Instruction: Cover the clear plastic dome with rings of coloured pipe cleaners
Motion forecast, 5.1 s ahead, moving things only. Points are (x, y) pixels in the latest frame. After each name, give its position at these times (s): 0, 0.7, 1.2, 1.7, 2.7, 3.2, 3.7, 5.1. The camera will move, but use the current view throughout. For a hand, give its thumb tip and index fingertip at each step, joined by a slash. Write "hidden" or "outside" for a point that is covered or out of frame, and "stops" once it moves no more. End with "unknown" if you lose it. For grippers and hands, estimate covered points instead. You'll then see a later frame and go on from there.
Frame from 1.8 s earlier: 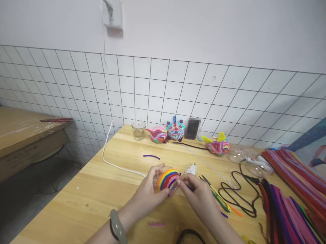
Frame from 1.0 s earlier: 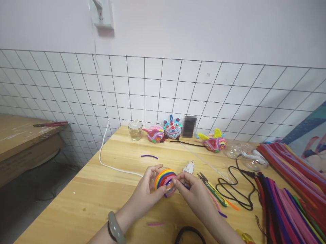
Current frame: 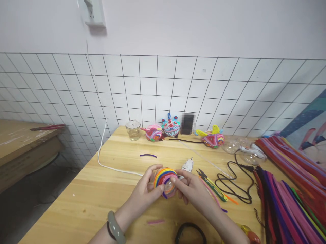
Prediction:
long purple pipe cleaner: (169, 179) (171, 176) (171, 176) (171, 176) (169, 179) (162, 186) stops
left hand: (165, 184)/(163, 168) (171, 196)/(164, 166) (171, 195)/(163, 164) (167, 200)/(164, 166) (168, 200)/(161, 164) (165, 200)/(162, 164) stops
right hand: (169, 177)/(169, 176) (172, 174)/(172, 180) (172, 174)/(172, 182) (173, 174)/(172, 182) (170, 177)/(170, 184) (169, 180)/(169, 180) stops

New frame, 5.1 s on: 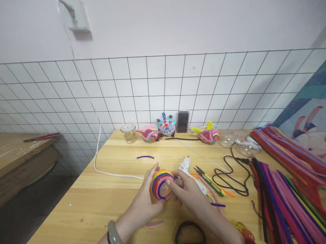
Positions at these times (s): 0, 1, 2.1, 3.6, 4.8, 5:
long purple pipe cleaner: (159, 187) (182, 190) (183, 192) (165, 177) (164, 180) (162, 183)
left hand: (163, 200)/(157, 165) (166, 193)/(158, 166) (167, 196)/(160, 167) (164, 194)/(158, 168) (157, 185)/(157, 171) (156, 182)/(156, 175)
right hand: (165, 180)/(167, 180) (170, 170)/(171, 190) (169, 172)/(172, 186) (168, 173)/(168, 181) (166, 177)/(168, 183) (167, 179)/(167, 181)

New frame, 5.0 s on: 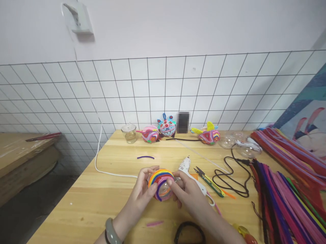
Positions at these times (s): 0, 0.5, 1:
long purple pipe cleaner: (161, 183) (176, 191) (179, 180)
left hand: (156, 181)/(156, 175) (166, 190)/(161, 169) (156, 181)/(155, 167)
right hand: (167, 179)/(167, 181) (167, 189)/(167, 183) (184, 165)/(181, 159)

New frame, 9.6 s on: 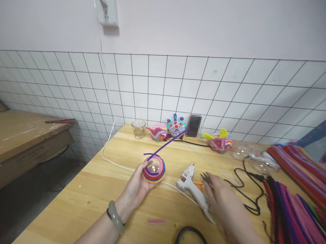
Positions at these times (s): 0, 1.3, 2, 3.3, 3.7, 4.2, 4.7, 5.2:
clear plastic dome with coloured pipe cleaner rings: (154, 169) (163, 178) (164, 179) stops
long purple pipe cleaner: (166, 144) (174, 150) (174, 150) (176, 151) (178, 151) stops
pliers with yellow-green handles: (207, 180) (176, 196) stops
left hand: (150, 163)/(154, 161) (158, 169)/(168, 169) (158, 169)/(170, 170) (159, 170)/(168, 171) (159, 170)/(169, 169) stops
right hand: (205, 184)/(205, 177) (181, 207)/(172, 195) stops

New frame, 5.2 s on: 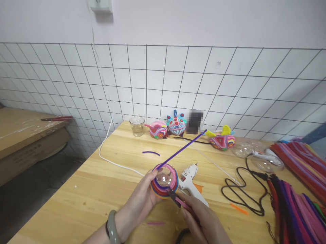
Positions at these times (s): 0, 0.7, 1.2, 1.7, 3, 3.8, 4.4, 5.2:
long purple pipe cleaner: (179, 150) (178, 150) (175, 151) (177, 151) (179, 151) (172, 148) (178, 151) (179, 151)
pliers with yellow-green handles: (176, 199) (175, 198) (176, 198) (175, 198) (175, 199) (184, 195) (174, 200) (175, 199)
right hand: (181, 211)/(173, 195) (182, 209)/(173, 194) (180, 211)/(174, 193) (181, 211)/(174, 194) (181, 210)/(173, 194) (189, 202)/(180, 192) (180, 211)/(171, 194) (181, 210)/(172, 194)

